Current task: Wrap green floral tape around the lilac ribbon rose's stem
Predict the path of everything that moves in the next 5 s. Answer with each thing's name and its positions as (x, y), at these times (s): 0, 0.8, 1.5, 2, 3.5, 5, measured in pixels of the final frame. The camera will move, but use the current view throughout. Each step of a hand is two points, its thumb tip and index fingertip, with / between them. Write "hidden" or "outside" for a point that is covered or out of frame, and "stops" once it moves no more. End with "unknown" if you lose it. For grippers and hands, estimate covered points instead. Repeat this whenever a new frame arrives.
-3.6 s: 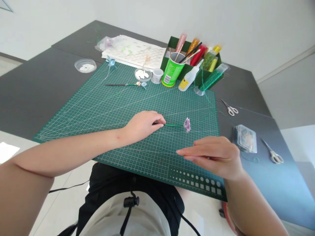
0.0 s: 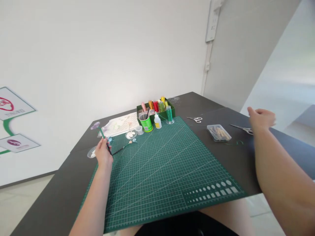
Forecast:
lilac ribbon rose with green stem: (102, 132) (147, 109) (149, 87) (141, 89) (179, 154) (174, 135)
left hand: (109, 138)/(108, 138) (144, 121)/(148, 118) (135, 112)/(138, 109) (126, 117)/(134, 115) (154, 158)/(160, 161) (130, 146)/(135, 150)
right hand: (247, 107)/(248, 113) (136, 124)/(131, 117) (138, 105)/(140, 112) (142, 120)/(139, 126) (161, 101)/(153, 101) (151, 110)/(143, 110)

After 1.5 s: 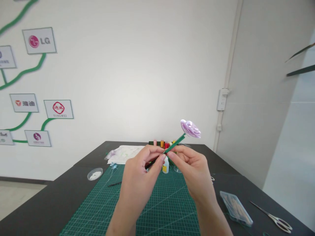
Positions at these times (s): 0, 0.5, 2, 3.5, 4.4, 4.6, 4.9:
lilac ribbon rose with green stem: (176, 142) (172, 143) (191, 206) (192, 184) (174, 137) (181, 140) (181, 138)
left hand: (164, 156)/(164, 153) (158, 157)/(162, 157) (169, 201)/(172, 207) (160, 180)/(164, 185) (166, 151)/(169, 149) (174, 153)/(178, 151) (172, 152)/(175, 150)
right hand: (167, 151)/(165, 156) (169, 164)/(164, 167) (181, 153)/(175, 150) (172, 156)/(166, 154) (180, 147)/(176, 140) (174, 150)/(169, 146) (175, 149)/(172, 150)

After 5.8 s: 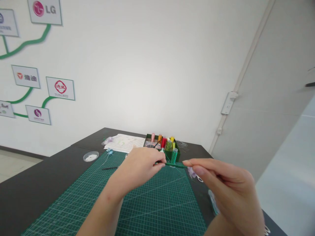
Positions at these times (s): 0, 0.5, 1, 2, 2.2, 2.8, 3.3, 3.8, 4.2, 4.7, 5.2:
lilac ribbon rose with green stem: (177, 166) (187, 198) (187, 203) (197, 192) (197, 187) (126, 106) (117, 105) (178, 130) (182, 135) (181, 132) (174, 135)
left hand: (161, 162)/(162, 168) (163, 190)/(167, 192) (165, 194)/(168, 197) (167, 180)/(167, 184) (165, 174)/(165, 182) (127, 123)/(126, 119) (119, 120)/(116, 117) (167, 143)/(171, 144) (170, 146)/(174, 146) (168, 145)/(172, 140) (161, 143)/(166, 143)
right hand: (189, 165)/(185, 162) (188, 143)/(184, 139) (189, 142)/(187, 138) (181, 142)/(176, 140) (178, 143)/(174, 142) (199, 147)/(192, 150) (223, 154)/(222, 153) (176, 144)/(169, 134) (170, 143)/(167, 140) (172, 142)/(169, 140) (173, 152)/(163, 151)

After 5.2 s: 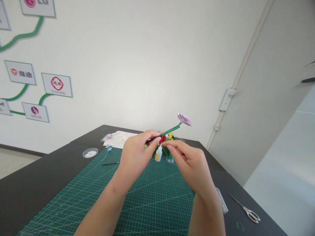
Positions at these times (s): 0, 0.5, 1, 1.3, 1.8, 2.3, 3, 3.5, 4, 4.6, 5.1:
lilac ribbon rose with green stem: (171, 130) (179, 177) (182, 181) (183, 182) (169, 131) (167, 128) (170, 166) (185, 195) (179, 152) (183, 188) (185, 200)
left hand: (159, 138)/(163, 138) (161, 172)/(164, 176) (161, 177)/(163, 180) (159, 177)/(161, 180) (147, 141)/(152, 138) (148, 137)/(152, 136) (152, 163)/(154, 168) (162, 186)/(162, 191) (149, 157)/(153, 156) (159, 181)/(160, 184) (160, 186)/(160, 195)
right hand: (170, 147)/(160, 145) (190, 148)/(185, 145) (178, 139)/(175, 136) (173, 138)/(170, 136) (166, 145)/(162, 144) (164, 173)/(159, 176) (206, 193)/(191, 187) (182, 137)/(178, 134) (167, 147)/(163, 147) (188, 136)/(182, 136) (216, 150)/(204, 146)

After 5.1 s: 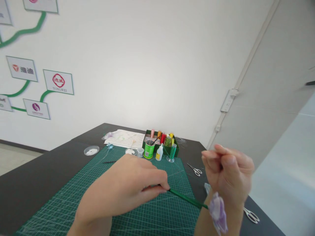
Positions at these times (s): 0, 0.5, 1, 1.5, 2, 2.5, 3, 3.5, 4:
lilac ribbon rose with green stem: (189, 199) (190, 199) (189, 200) (192, 185) (179, 141) (170, 121) (180, 126) (176, 135) (191, 185)
left hand: (164, 185)/(163, 194) (163, 185)/(161, 194) (162, 185)/(159, 195) (160, 175)/(162, 183) (150, 149)/(157, 143) (159, 134)/(163, 131) (170, 138)/(173, 137) (162, 142)/(166, 143) (171, 177)/(176, 183)
right hand: (221, 150)/(209, 146) (185, 137)/(179, 135) (179, 137)/(175, 133) (177, 137)/(173, 134) (166, 149)/(162, 148) (182, 131)/(182, 134) (172, 135)/(170, 137) (174, 145)/(171, 150) (194, 146)/(190, 144)

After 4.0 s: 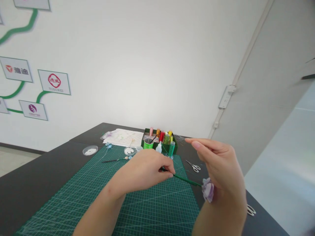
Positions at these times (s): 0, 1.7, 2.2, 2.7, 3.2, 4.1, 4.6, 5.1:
lilac ribbon rose with green stem: (188, 181) (123, 98) (33, 100) (118, 116) (179, 127) (175, 153) (186, 189) (193, 185)
left hand: (168, 174)/(173, 180) (123, 114)/(124, 109) (47, 105)/(70, 107) unknown

